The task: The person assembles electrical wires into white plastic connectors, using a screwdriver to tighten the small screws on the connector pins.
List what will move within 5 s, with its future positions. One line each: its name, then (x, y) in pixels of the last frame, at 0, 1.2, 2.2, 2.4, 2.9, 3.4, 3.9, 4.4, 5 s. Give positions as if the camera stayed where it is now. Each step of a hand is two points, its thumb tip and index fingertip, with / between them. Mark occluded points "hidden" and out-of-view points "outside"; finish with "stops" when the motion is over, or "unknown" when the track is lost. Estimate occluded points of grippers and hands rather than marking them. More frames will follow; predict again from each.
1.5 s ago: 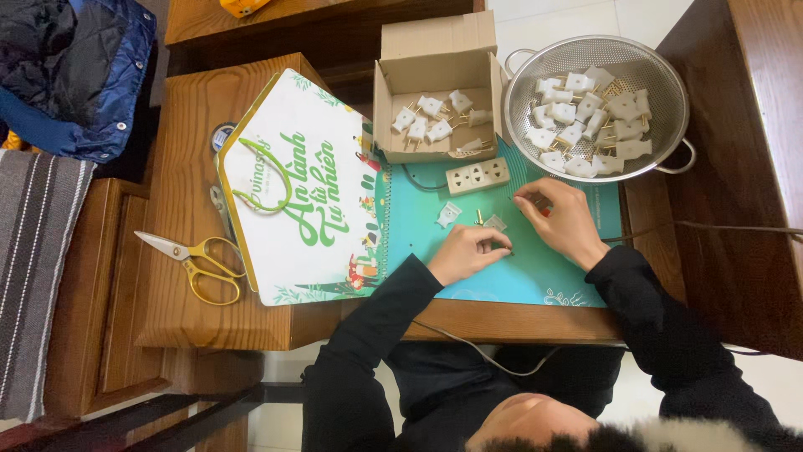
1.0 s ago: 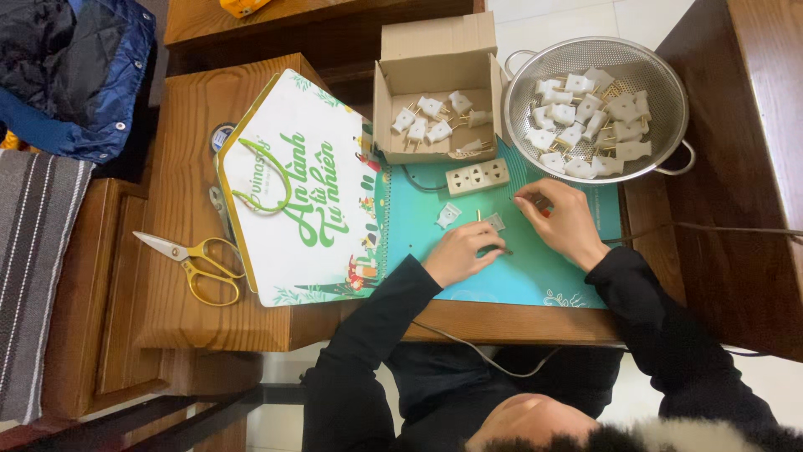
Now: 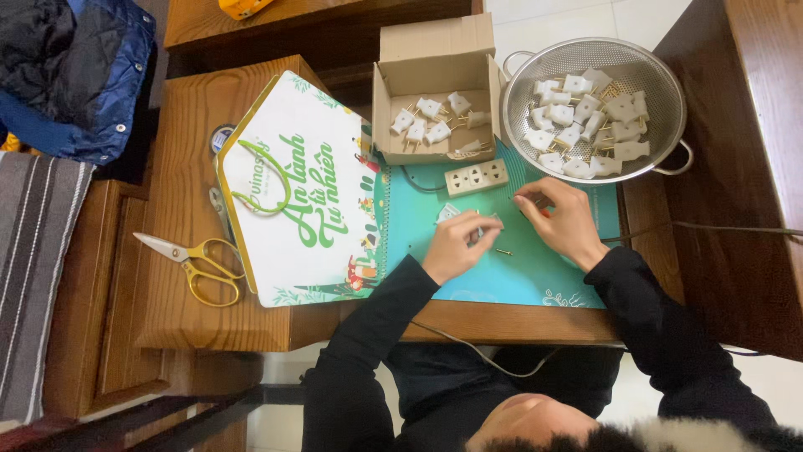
dark electrical cord with stripped end: (612, 240) (531, 222) (536, 225) stops
left hand: (496, 232)/(500, 227) (498, 173)/(495, 165) (489, 166)/(491, 159) (489, 167)/(491, 160) (488, 167)/(492, 164) (490, 173)/(494, 172) stops
right hand: (519, 201)/(517, 195) (508, 162)/(508, 164) (513, 155)/(509, 163) (512, 158)/(508, 166) (502, 173)/(501, 165) (513, 168)/(509, 172) stops

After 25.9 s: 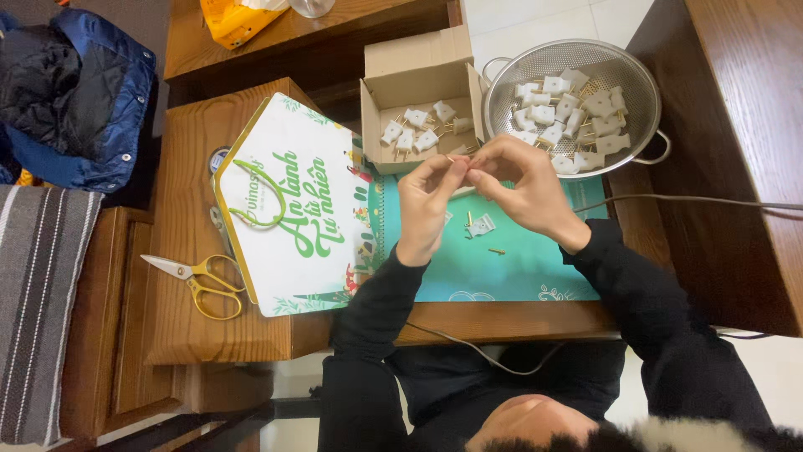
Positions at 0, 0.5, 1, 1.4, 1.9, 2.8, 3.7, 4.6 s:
dark electrical cord with stripped end: (595, 205) (513, 217) (582, 186) (588, 174) (578, 152) (573, 145) (625, 162) (622, 159)
small brass plug pin: (497, 251) (497, 251) (497, 251) (497, 251) (497, 251) (493, 247) hidden (466, 142)
left hand: (465, 164)/(467, 159) (462, 165)/(467, 156) (475, 171)/(470, 159) (467, 169)/(463, 162) (479, 222)/(478, 220) (500, 253)/(497, 241) (481, 165)/(482, 160) (464, 149)/(467, 144)
right hand: (470, 174)/(471, 166) (471, 173)/(464, 169) (474, 165)/(472, 161) (468, 176)/(469, 162) (540, 118)/(543, 116) (545, 117)/(547, 119) (535, 114)/(543, 116) (528, 122)/(523, 121)

